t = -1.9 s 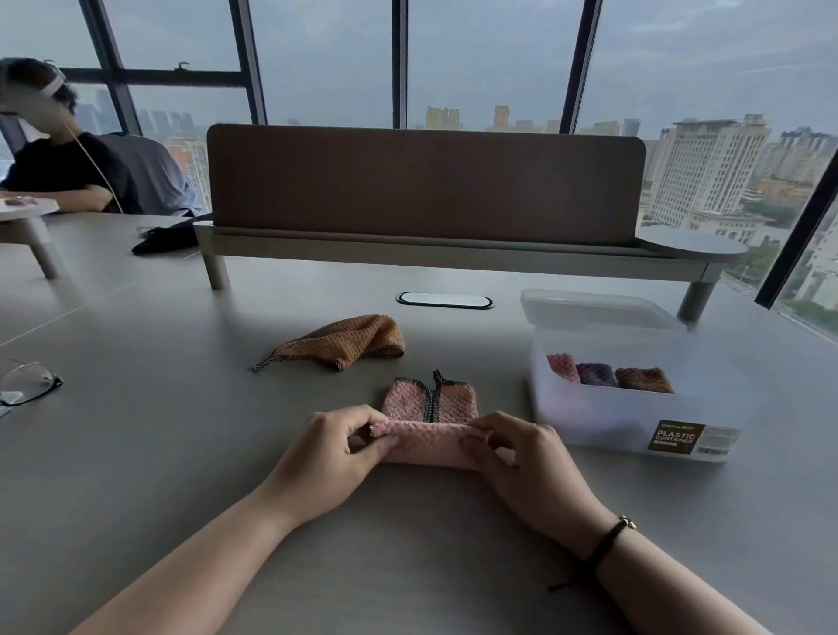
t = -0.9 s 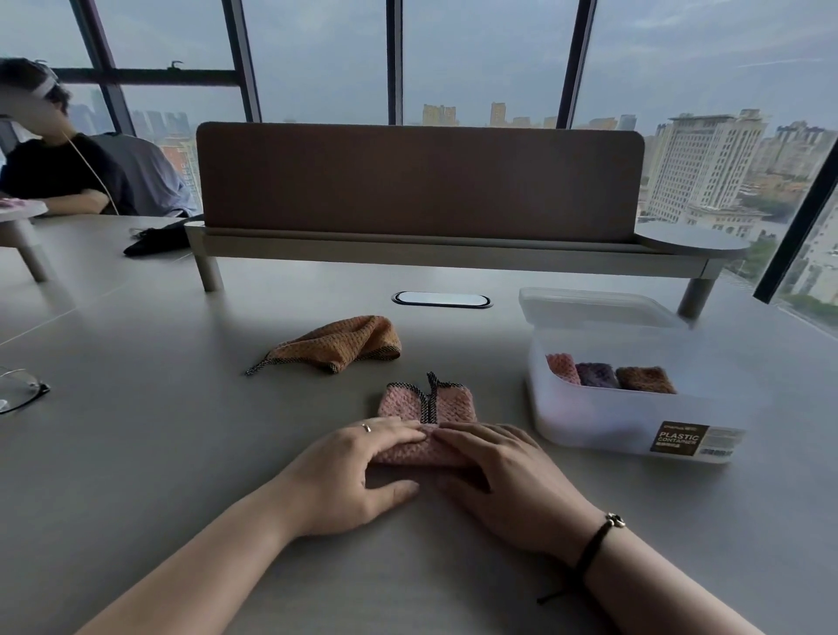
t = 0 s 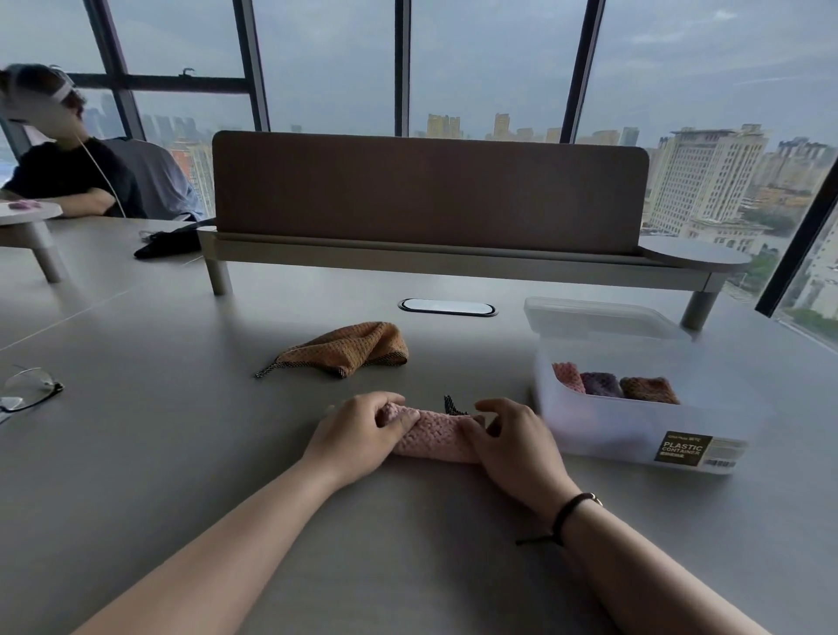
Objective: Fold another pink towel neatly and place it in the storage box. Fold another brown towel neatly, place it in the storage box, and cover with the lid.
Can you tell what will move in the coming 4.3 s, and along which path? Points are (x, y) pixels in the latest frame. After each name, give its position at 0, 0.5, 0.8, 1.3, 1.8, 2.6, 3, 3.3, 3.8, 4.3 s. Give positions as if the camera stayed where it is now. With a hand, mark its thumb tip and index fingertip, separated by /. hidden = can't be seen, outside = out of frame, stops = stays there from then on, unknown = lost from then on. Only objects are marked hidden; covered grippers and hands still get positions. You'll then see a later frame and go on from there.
pink knitted towel: (433, 435) (433, 445) (424, 441) (509, 413) (575, 363) (582, 376) (574, 374) stops
orange-brown knitted towel: (347, 348) (347, 348) (347, 348) (347, 348) (347, 348) (347, 348) (345, 344) (389, 357) (435, 369) (436, 381)
left hand: (418, 413)/(403, 402) (418, 416)/(389, 421) (413, 415)/(384, 406) (515, 368)/(485, 349) (590, 315)/(608, 327) (589, 327)/(590, 334) (364, 380)/(341, 364) (383, 387)/(377, 390) (427, 419)/(433, 385) (393, 396)/(412, 385)
right hand: (462, 416)/(474, 404) (464, 432)/(481, 441) (462, 437)/(479, 432) (556, 441)/(546, 447) (606, 383)/(597, 378) (595, 338)/(607, 352) (431, 415)/(431, 387) (421, 424)/(428, 381) (432, 405)/(432, 393) (468, 411)/(456, 382)

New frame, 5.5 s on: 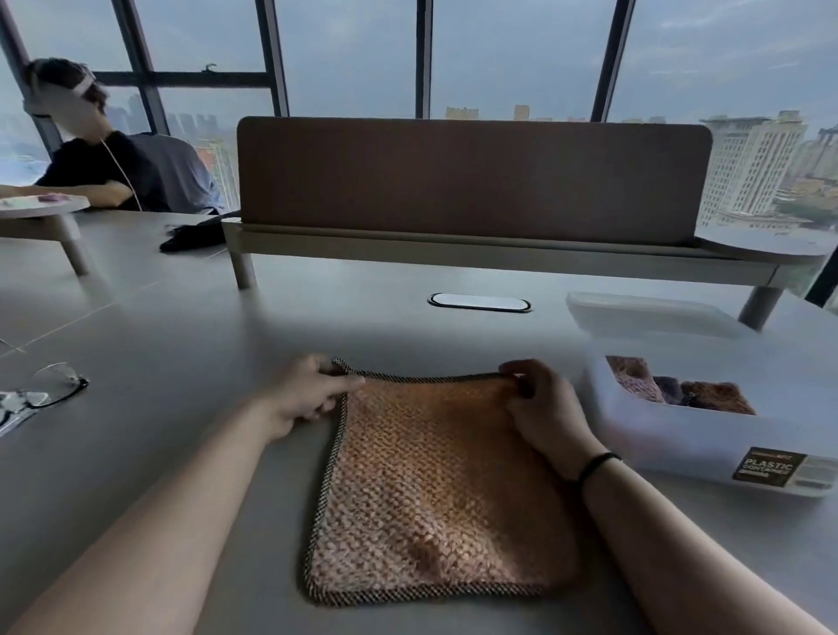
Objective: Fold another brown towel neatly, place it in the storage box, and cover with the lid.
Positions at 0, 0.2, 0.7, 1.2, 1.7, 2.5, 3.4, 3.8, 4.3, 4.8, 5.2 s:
orange-brown knitted towel: (439, 482) (438, 479) (425, 480) (433, 472) (435, 475) (450, 461) (469, 435) (466, 429) (465, 426) (459, 450) (464, 442)
left hand: (364, 385)/(359, 386) (357, 386)/(356, 377) (368, 408)/(357, 398) (360, 422)/(358, 401) (356, 413)/(361, 403) (450, 475)/(446, 396) (463, 518)/(452, 467) (394, 431)/(411, 431) (380, 426)/(388, 412) (410, 391)/(388, 396) (442, 407)/(427, 365)
right hand: (508, 392)/(498, 368) (516, 398)/(494, 374) (524, 433)/(502, 430) (523, 433)/(502, 429) (533, 432)/(509, 422) (464, 469)/(473, 395) (463, 470)/(475, 470) (502, 472)/(486, 425) (513, 430)/(517, 400) (468, 491)/(481, 487) (469, 470)/(459, 408)

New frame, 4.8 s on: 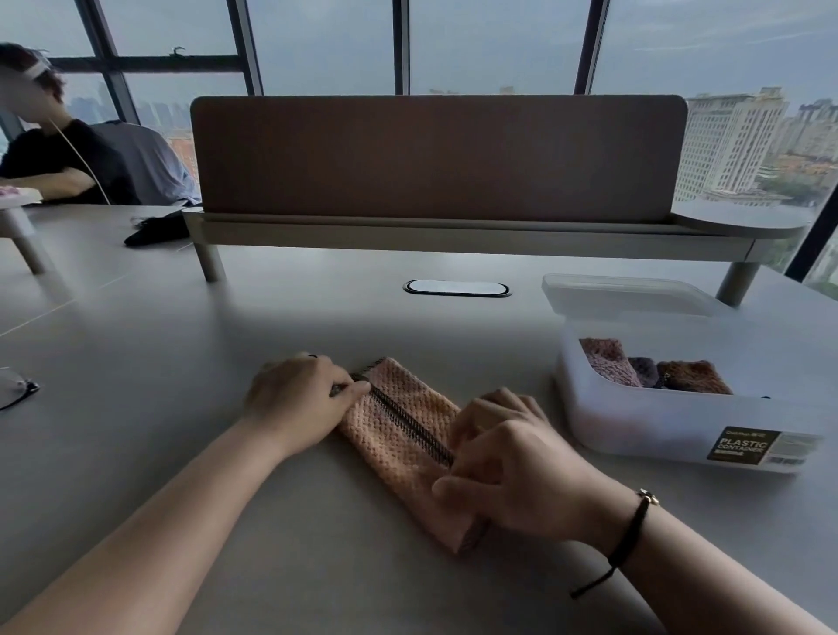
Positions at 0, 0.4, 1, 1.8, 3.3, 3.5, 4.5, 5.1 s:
orange-brown knitted towel: (411, 445) (416, 437) (415, 436) (413, 423) (419, 409) (419, 408) (431, 416) (427, 420)
left hand: (376, 382)/(357, 387) (410, 397)/(397, 353) (429, 473)/(424, 377) (424, 478)/(427, 389) (408, 431)/(402, 415) (414, 475)/(417, 434) (400, 407)/(392, 399) (405, 411)/(386, 401)
right hand: (431, 485)/(448, 479) (434, 463)/(426, 398) (448, 485)/(429, 418) (455, 499)/(446, 476) (450, 428)/(457, 415) (431, 478)/(427, 441) (461, 429)/(466, 404) (467, 433)/(464, 413)

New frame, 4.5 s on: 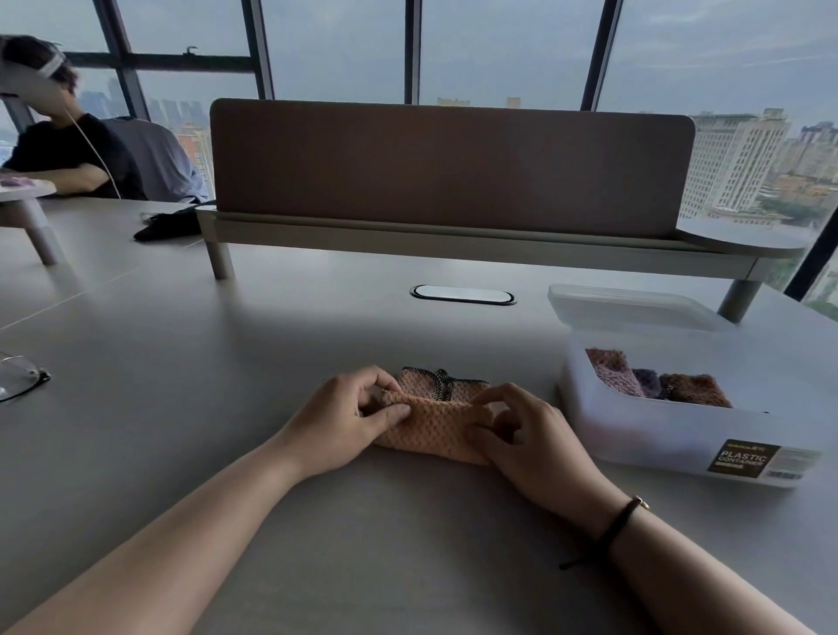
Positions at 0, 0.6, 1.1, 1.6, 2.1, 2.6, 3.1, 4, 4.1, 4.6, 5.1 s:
orange-brown knitted towel: (439, 419) (434, 423) (430, 418) (435, 411) (430, 413) (427, 419) (580, 341) (681, 382) (683, 385) (588, 372) (588, 372)
translucent plastic storage box with lid: (687, 406) (687, 406) (687, 406) (687, 406) (687, 406) (687, 406) (687, 406) (687, 406) (687, 406) (584, 394) (497, 404)
left hand: (408, 409)/(400, 402) (413, 413)/(395, 403) (402, 449)/(428, 414) (408, 397)/(401, 389) (409, 391)/(390, 395) (412, 392)/(386, 385) (574, 295)/(554, 266) (667, 357)/(663, 354) (677, 349)/(660, 340) (510, 344)/(506, 313) (423, 337)/(449, 340)
right hand: (467, 433)/(473, 409) (473, 437)/(471, 417) (456, 454)/(441, 419) (471, 409)/(472, 394) (468, 399)/(479, 403) (471, 431)/(489, 420) (630, 399)/(608, 390) (696, 380)/(740, 439) (722, 353)/(733, 403) (691, 386)/(679, 342) (586, 360)/(569, 346)

